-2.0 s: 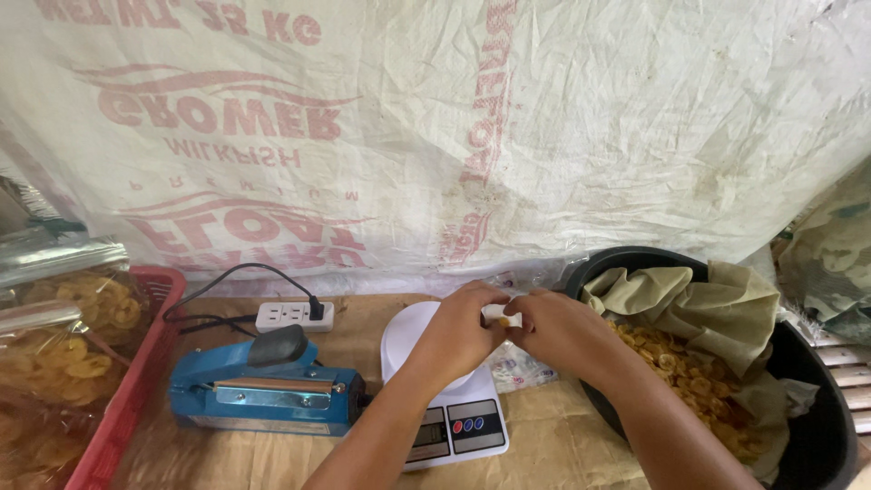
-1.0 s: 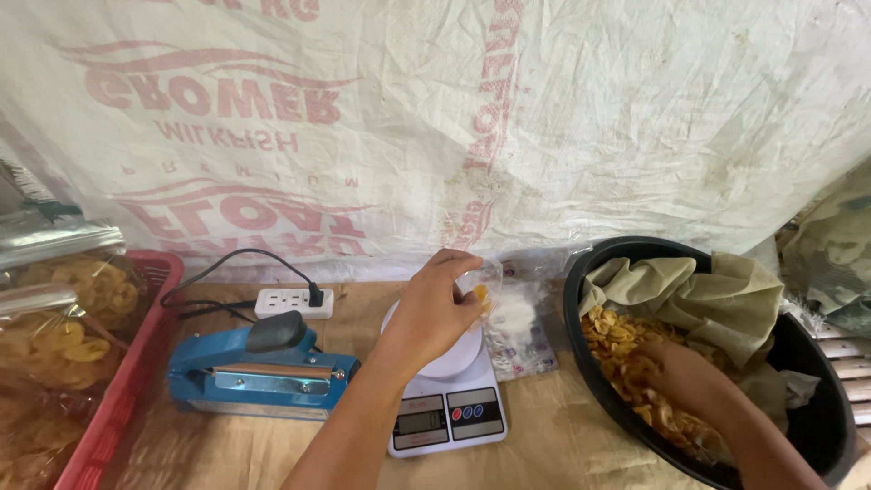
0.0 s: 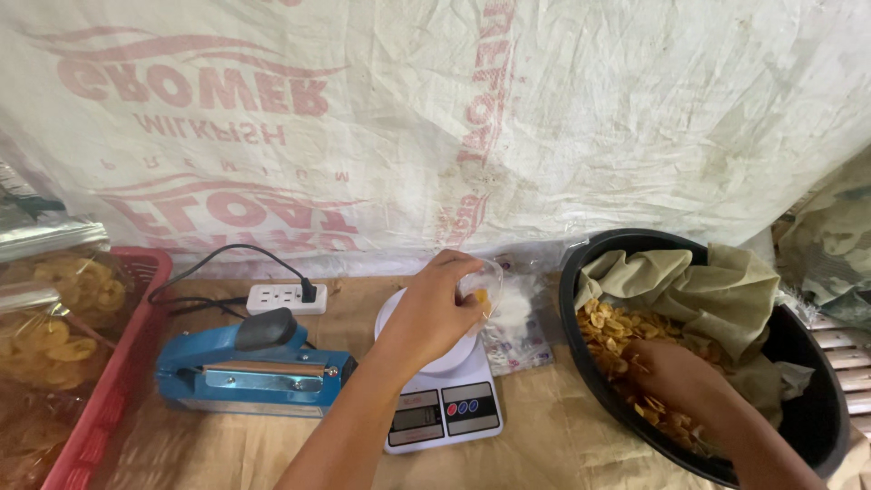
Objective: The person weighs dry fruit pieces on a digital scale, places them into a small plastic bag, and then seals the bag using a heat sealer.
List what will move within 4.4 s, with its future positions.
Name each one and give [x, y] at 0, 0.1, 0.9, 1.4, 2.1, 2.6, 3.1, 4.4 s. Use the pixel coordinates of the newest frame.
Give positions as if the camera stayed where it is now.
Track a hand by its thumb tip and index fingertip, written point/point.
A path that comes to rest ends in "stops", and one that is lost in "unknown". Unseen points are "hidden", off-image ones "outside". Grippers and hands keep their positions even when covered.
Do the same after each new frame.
small clear plastic bag: [479, 290] [478, 294] [497, 327] [494, 330] [473, 322] [488, 339] [476, 296] [438, 315]
small bunch of banana chips: hidden [634, 357] [628, 322] [505, 297] [484, 304] hidden hidden hidden
left hand: [479, 306]/[480, 269] [482, 306]/[482, 270] [499, 323]/[504, 288] [491, 313]/[498, 288] [477, 307]/[484, 281] [474, 307]/[479, 287] [463, 298]/[472, 281] [410, 323]/[423, 310]
right hand: [636, 376]/[631, 352] [640, 366]/[634, 346] [640, 320]/[633, 307] [501, 309]/[491, 291] [488, 306]/[495, 286] [482, 308]/[492, 292] [499, 293]/[482, 266] [472, 346]/[464, 323]

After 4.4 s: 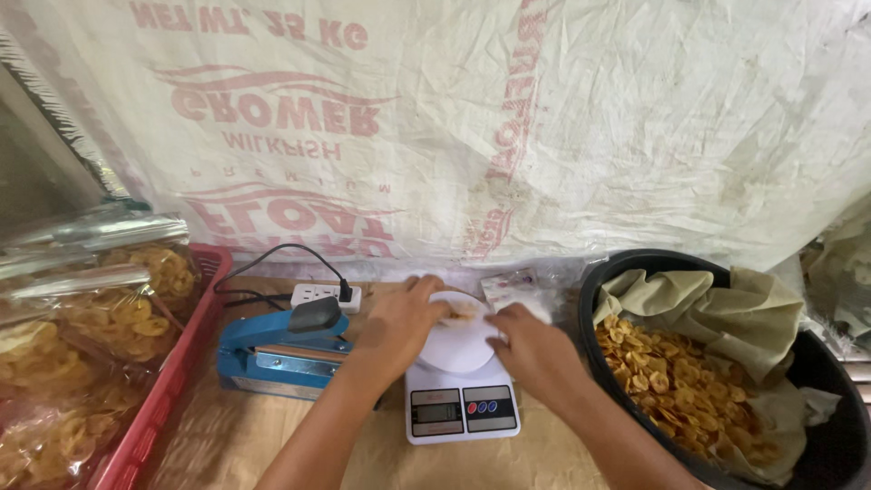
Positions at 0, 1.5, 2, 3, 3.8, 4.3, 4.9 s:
small clear plastic bag: [461, 314] [453, 331] stops
yellow banana chip: hidden hidden hidden [648, 343] [546, 351] [455, 344] [457, 351]
left hand: [436, 318]/[448, 308] [423, 395]/[445, 374] [413, 383]/[431, 358] [450, 381]/[468, 357] [435, 392]/[450, 369] [421, 382]/[435, 363] [424, 382]/[437, 365]
right hand: [491, 343]/[485, 323] [656, 351]/[647, 330] [644, 393]/[630, 374] [652, 346]/[642, 328] [559, 367]/[548, 356] [468, 379]/[459, 353] [498, 371]/[491, 357]

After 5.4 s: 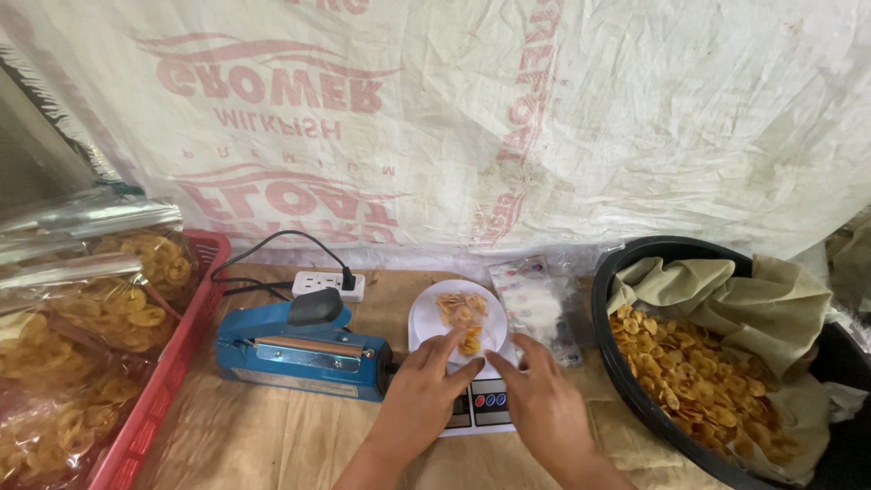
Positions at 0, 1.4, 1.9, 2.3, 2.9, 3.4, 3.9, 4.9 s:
left hand: [447, 385]/[477, 361] [437, 362]/[469, 345] [432, 336]/[449, 322] [428, 354]/[438, 334] [425, 355]/[433, 342] [428, 358]/[435, 345] [426, 357]/[434, 344] [448, 377]/[468, 363]
right hand: [514, 384]/[494, 352] [525, 373]/[501, 351] [719, 375]/[716, 355] [650, 378]/[654, 356] [476, 364]/[466, 345] [465, 353]/[457, 333] [561, 361]/[564, 353] [676, 357]/[670, 351]

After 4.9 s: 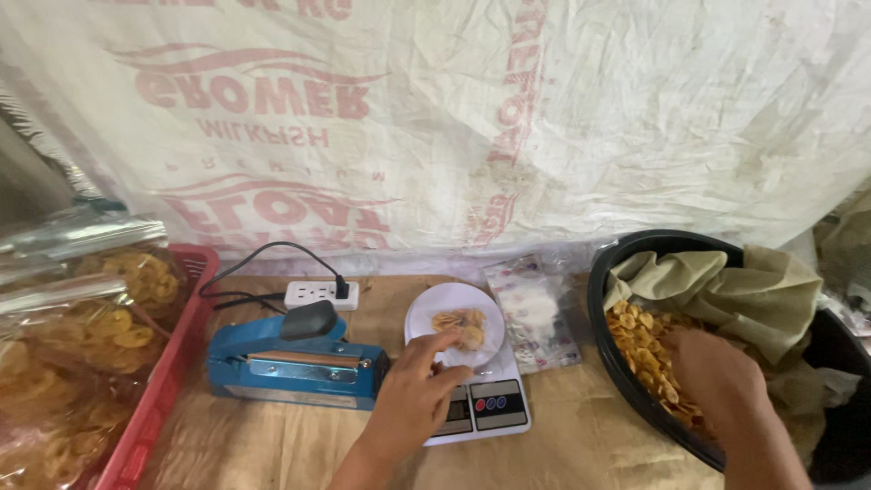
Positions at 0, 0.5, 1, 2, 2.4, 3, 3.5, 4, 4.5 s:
small clear plastic bag: [460, 329] [460, 329] [460, 329] [460, 329] [462, 329] [489, 367] [489, 297] [483, 291] [469, 296]
yellow banana chip: hidden hidden [577, 366] [464, 354] [464, 354] hidden hidden hidden hidden
left hand: [446, 383]/[466, 368] [439, 376]/[455, 362] [436, 378]/[449, 364] [442, 381]/[456, 370] [450, 388]/[466, 373] [468, 360]/[457, 342] [476, 279]/[469, 253] [456, 264]/[461, 259] [449, 261]/[458, 262]
right hand: [673, 349]/[667, 343] [649, 325]/[656, 324] [592, 366]/[595, 364] [565, 411]/[556, 389] [521, 408]/[489, 366] [515, 357]/[529, 352] [530, 273]/[530, 238] [516, 271]/[501, 271] [499, 284]/[488, 284]

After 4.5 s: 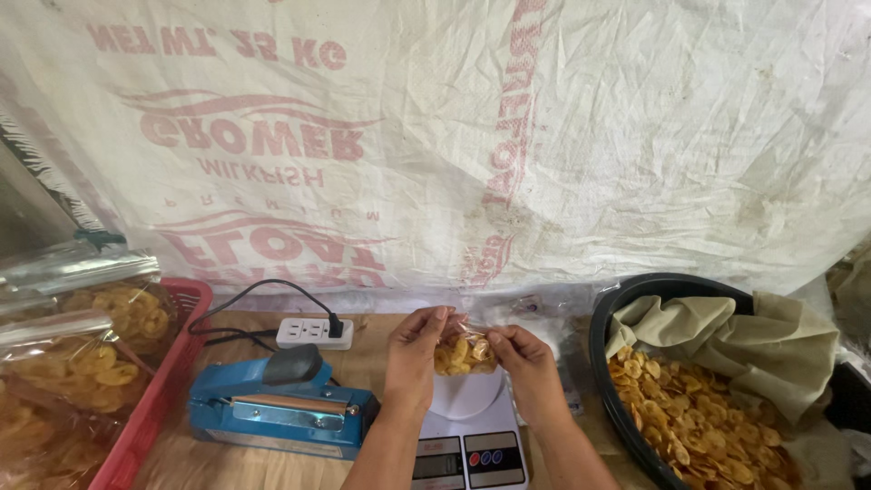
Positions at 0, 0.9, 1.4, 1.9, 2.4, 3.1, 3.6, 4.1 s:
small clear plastic bag: [464, 347] [472, 356] [488, 346] [484, 358] [471, 362] [476, 360] [372, 359] [303, 405]
left hand: [443, 311]/[452, 312] [454, 319]/[464, 320] [469, 327]/[474, 328] [459, 322]/[472, 324] [453, 322]/[463, 323] [454, 321]/[465, 320] [342, 462]/[338, 428] [284, 464]/[280, 433]
right hand: [494, 336]/[483, 335] [506, 331]/[495, 324] [525, 325]/[514, 318] [522, 333]/[513, 327] [506, 339]/[498, 327] [512, 335]/[500, 326] [379, 359]/[379, 340] [322, 440]/[294, 431]

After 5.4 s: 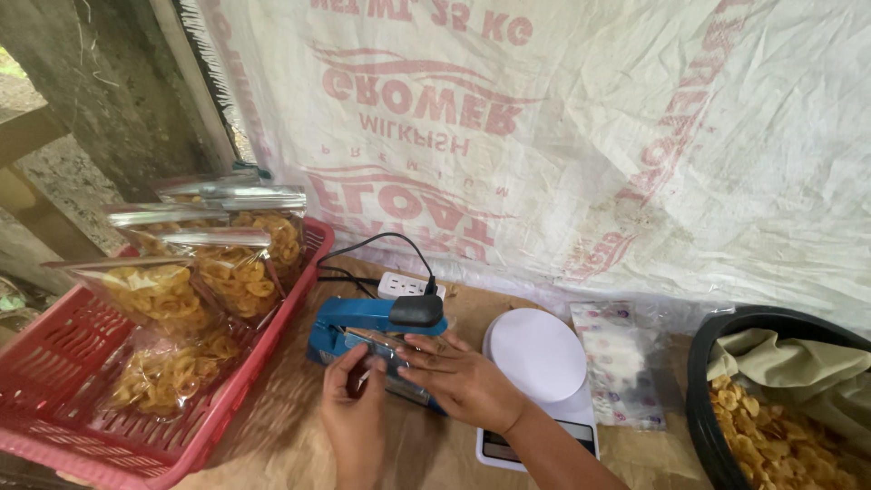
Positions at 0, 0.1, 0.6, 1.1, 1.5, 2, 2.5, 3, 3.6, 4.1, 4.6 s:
left hand: [379, 367]/[365, 348] [386, 368]/[368, 349] [387, 370]/[360, 345] [389, 367]/[357, 341] [391, 372]/[370, 344] [390, 378]/[360, 346] [386, 378]/[364, 351] [383, 362]/[372, 343] [393, 371]/[378, 349] [361, 354]/[357, 343] [353, 348]/[371, 360]
right hand: [429, 386]/[401, 371] [423, 389]/[402, 371] [402, 358]/[388, 334] [414, 360]/[393, 340] [417, 365]/[395, 340] [416, 377]/[388, 355] [415, 372]/[389, 350] [417, 374]/[395, 353] [424, 373]/[399, 347] [425, 377]/[402, 354] [425, 378]/[402, 356]

